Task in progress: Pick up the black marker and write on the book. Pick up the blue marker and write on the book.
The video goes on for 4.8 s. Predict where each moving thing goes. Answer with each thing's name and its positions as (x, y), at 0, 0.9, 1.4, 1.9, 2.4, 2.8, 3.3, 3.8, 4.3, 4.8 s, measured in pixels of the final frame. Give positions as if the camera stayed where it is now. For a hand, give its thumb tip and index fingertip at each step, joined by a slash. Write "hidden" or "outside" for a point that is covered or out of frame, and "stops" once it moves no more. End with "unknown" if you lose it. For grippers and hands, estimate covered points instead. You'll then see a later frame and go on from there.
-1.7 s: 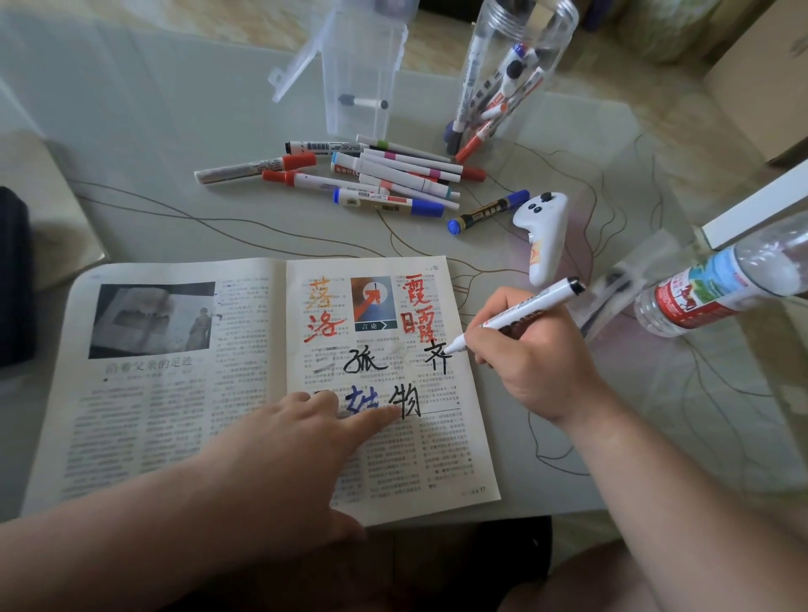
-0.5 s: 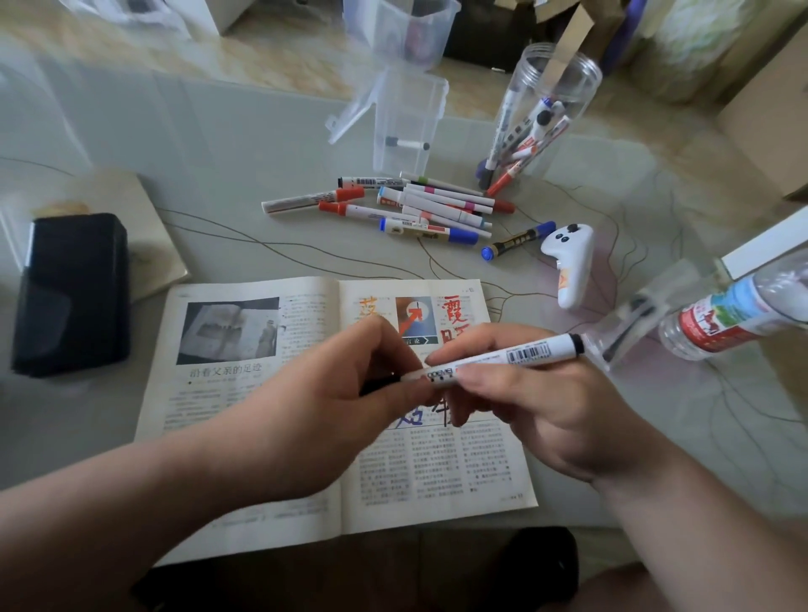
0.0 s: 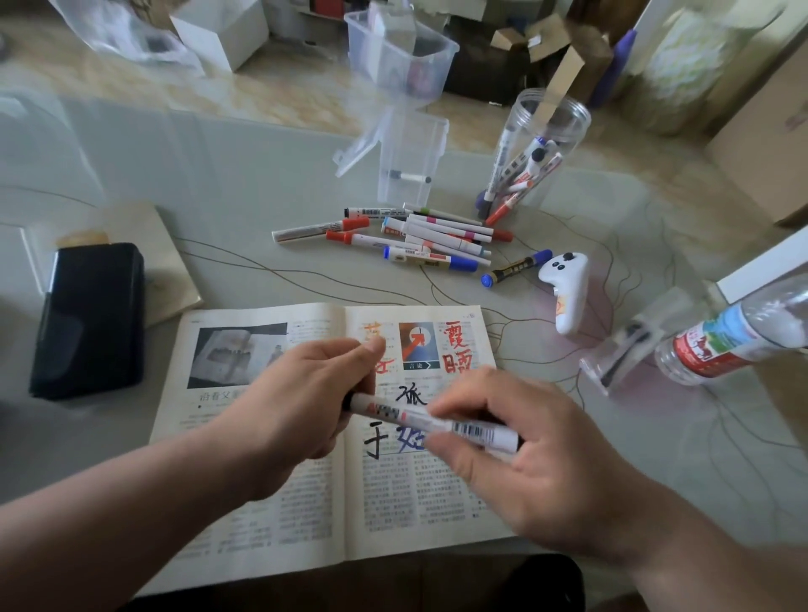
white marker with black cap: (429, 420) (438, 335) (582, 82) (493, 122) (493, 122) (493, 122) hidden hidden hidden hidden
white marker with blue cap: (429, 259) (429, 259) (429, 259) (429, 259) (419, 255) (439, 244) (475, 448) (533, 476) (550, 397) (525, 402)
left hand: (376, 336)/(365, 392) (394, 277)/(372, 321) (375, 237)/(375, 274) (351, 217)/(350, 213) (319, 229)/(325, 224) (347, 272)/(347, 271) (469, 459)/(441, 451) (528, 513)/(510, 495) (412, 499)/(399, 342) (401, 499)/(392, 353)
right hand: (430, 437)/(435, 421) (474, 339)/(478, 331) (633, 68)/(620, 84) (602, 78)/(576, 94) (450, 262)/(436, 251) (434, 272)/(439, 269) (434, 461)/(433, 454) (498, 484)/(494, 486) (513, 405)/(515, 403) (487, 414)/(505, 415)

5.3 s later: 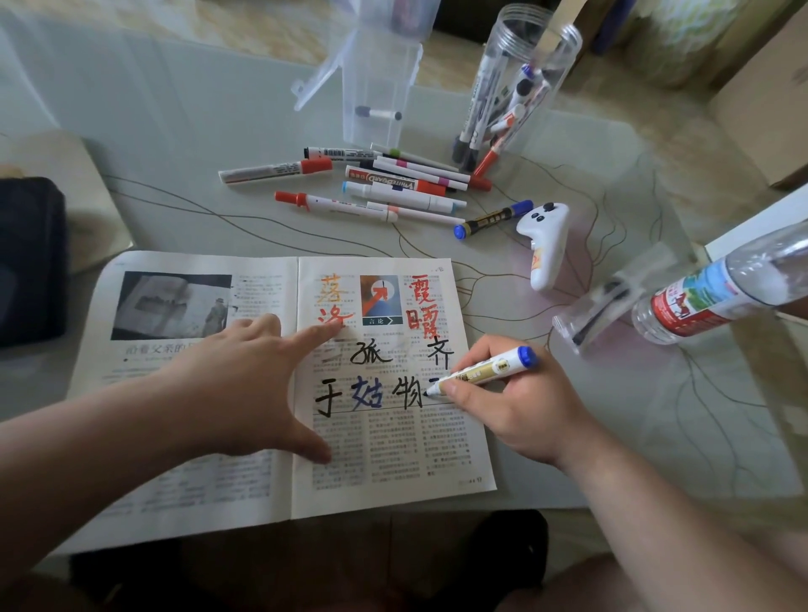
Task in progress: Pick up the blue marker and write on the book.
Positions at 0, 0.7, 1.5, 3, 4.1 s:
white marker with blue cap: (484, 371) (494, 369) (493, 375) (518, 355) (397, 354)
left hand: (347, 460)/(347, 307) (347, 461)/(349, 309) (347, 463)/(349, 310) (348, 463)/(350, 311) (387, 496)/(384, 268)
right hand: (442, 382)/(462, 385) (450, 385)/(473, 390) (453, 392)/(476, 393) (472, 367)/(498, 374) (359, 362)/(365, 361)

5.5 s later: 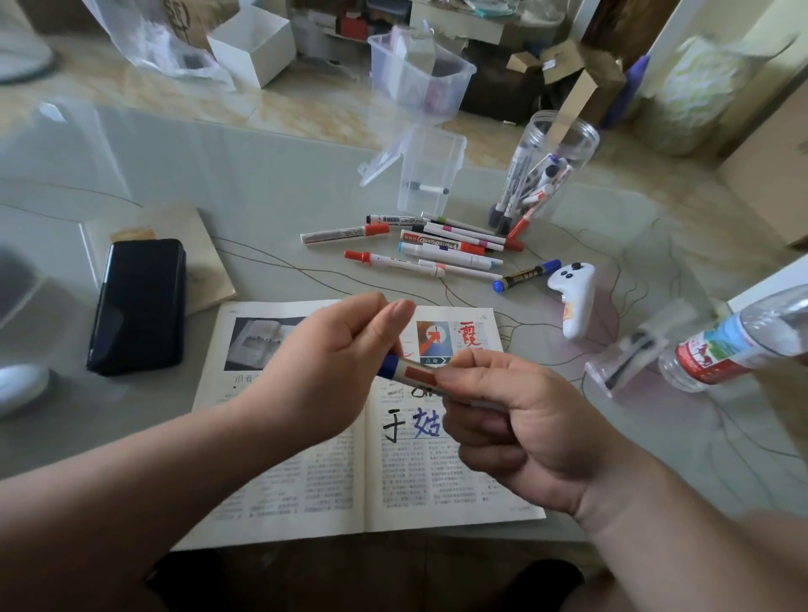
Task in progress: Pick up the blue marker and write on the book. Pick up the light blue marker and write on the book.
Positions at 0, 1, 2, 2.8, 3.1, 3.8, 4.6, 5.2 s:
white marker with blue cap: (423, 376) (542, 185) (525, 193) stops
white marker with light blue end: (449, 256) (449, 256) (449, 256) (441, 259) (463, 245) (484, 427) (488, 413) (485, 423)
open book: (369, 410) (369, 410) (369, 410) (369, 410) (369, 410) (369, 410) (393, 391) (393, 392)
left hand: (405, 301)/(386, 354) (404, 234)/(411, 234) (327, 212)/(343, 210) (335, 247)/(350, 246) (378, 278)/(374, 268) (439, 453)/(439, 467) (401, 478)/(396, 360) (410, 483)/(406, 359)
right hand: (437, 377)/(452, 382) (550, 158)/(550, 152) (451, 277)/(441, 261) (464, 265)/(454, 258) (449, 245)/(463, 250) (433, 436)/(436, 453) (454, 416)/(457, 414) (441, 423)/(459, 431)

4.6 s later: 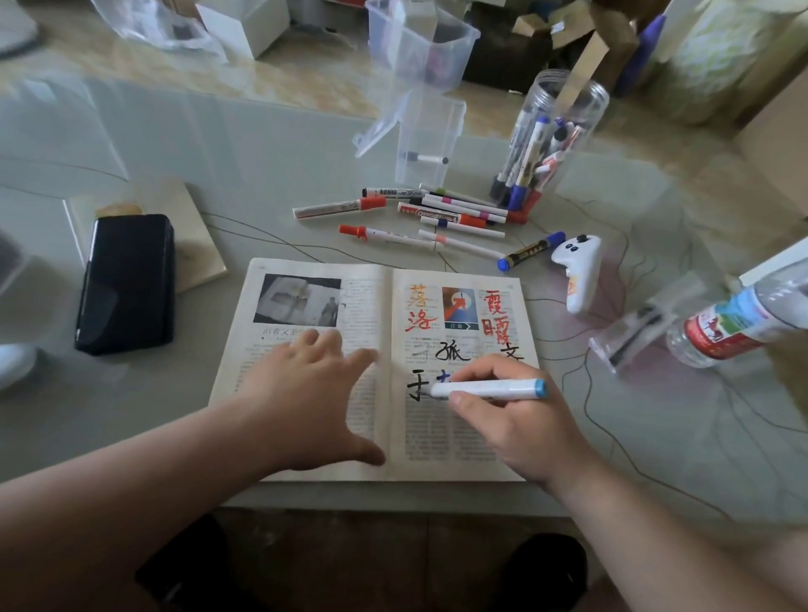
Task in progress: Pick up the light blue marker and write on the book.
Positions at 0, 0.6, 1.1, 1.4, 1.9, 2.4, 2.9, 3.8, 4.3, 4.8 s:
white marker with light blue end: (486, 390) (470, 364) (474, 372) (471, 373) (482, 363) (507, 329) (500, 395) hidden hidden hidden
left hand: (396, 456)/(391, 338) (406, 461)/(402, 336) (407, 462)/(401, 339) (407, 462)/(399, 339) (407, 464)/(400, 341) (443, 465)/(432, 317) (455, 477)/(461, 386) (389, 297)/(403, 365) (385, 299)/(382, 347) (460, 301)/(427, 340)
right hand: (450, 393)/(454, 392) (437, 401)/(456, 409) (446, 400)/(470, 412) (438, 404)/(461, 413) (451, 400)/(476, 407) (475, 369)/(475, 368) (454, 410)/(448, 395) (447, 406)/(461, 403) (464, 350)/(466, 345) (508, 328)/(508, 337)

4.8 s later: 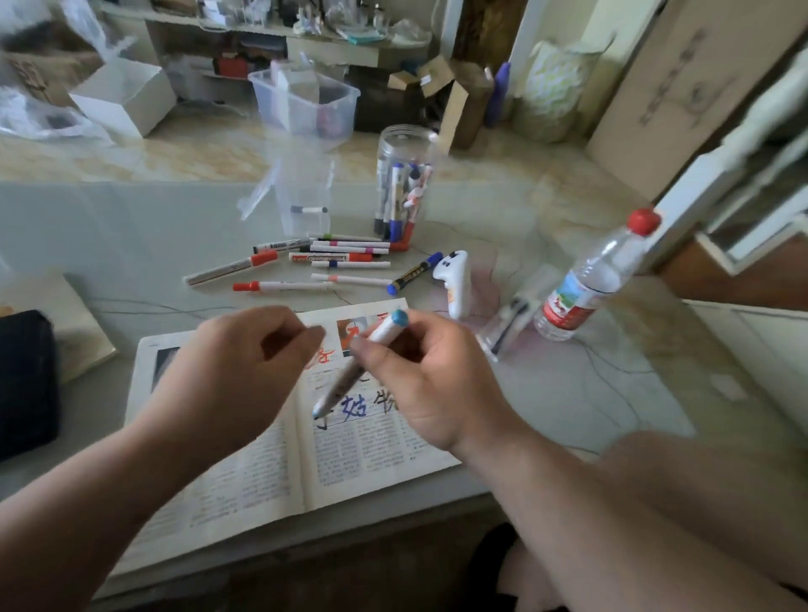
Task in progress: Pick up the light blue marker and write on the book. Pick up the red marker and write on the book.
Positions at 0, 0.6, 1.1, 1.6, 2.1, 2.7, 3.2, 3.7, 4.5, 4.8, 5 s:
white marker with light blue end: (362, 361) outside outside hidden hidden hidden hidden hidden hidden hidden hidden
red retractable marker: (278, 286) (278, 286) (278, 286) (278, 286) (278, 286) (278, 286) (277, 284) (362, 299) (385, 359) (366, 374) (366, 375)
left hand: (316, 328)/(295, 365) outside outside outside (453, 300)/(432, 343) (222, 306)/(230, 309) (223, 307)/(223, 320) (253, 336)/(251, 345) (297, 431)/(300, 412) (302, 442)/(305, 385) (307, 462)/(304, 375)
right hand: (360, 341)/(365, 349) outside outside outside (506, 335)/(524, 352) (345, 287)/(348, 288) (307, 286)/(293, 279) (360, 273)/(354, 298) (428, 278)/(420, 341) (366, 314)/(364, 374) (358, 330)/(344, 386)

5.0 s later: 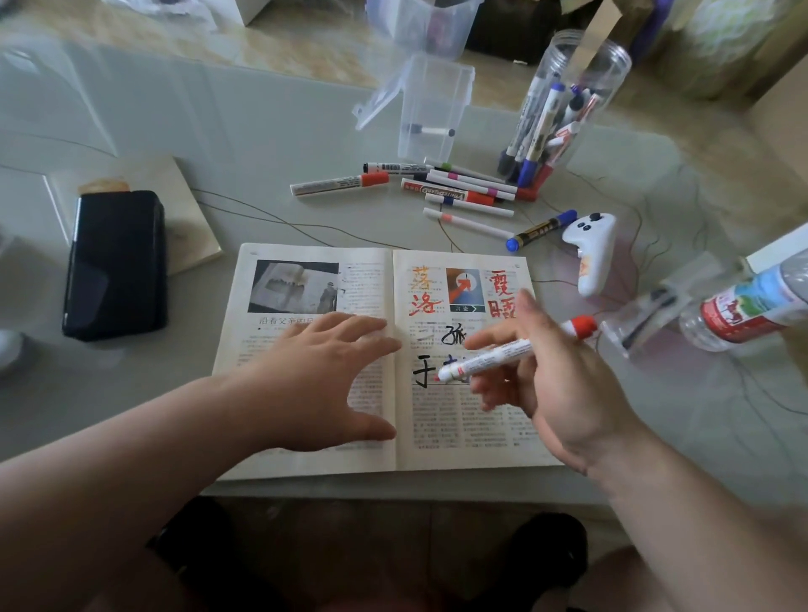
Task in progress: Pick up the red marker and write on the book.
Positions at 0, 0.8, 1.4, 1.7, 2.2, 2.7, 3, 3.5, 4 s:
red retractable marker: (511, 352) (481, 369) (487, 375) (496, 363) (488, 371) (526, 325) (520, 321) (509, 325) (478, 323)
left hand: (406, 425)/(408, 326) (421, 446)/(411, 320) (421, 448)/(411, 321) (422, 447)/(412, 320) (420, 447)/(413, 323) (416, 452)/(408, 322) (424, 409)/(411, 275) (435, 296)/(426, 266) (471, 336)/(457, 303)
right hand: (506, 293)/(464, 352) (437, 382)/(443, 384) (443, 387)/(449, 394) (453, 374)/(461, 379) (448, 384)/(459, 390) (483, 330)/(481, 323) (551, 269)/(526, 312) (547, 253)/(541, 266) (492, 270)/(463, 278)

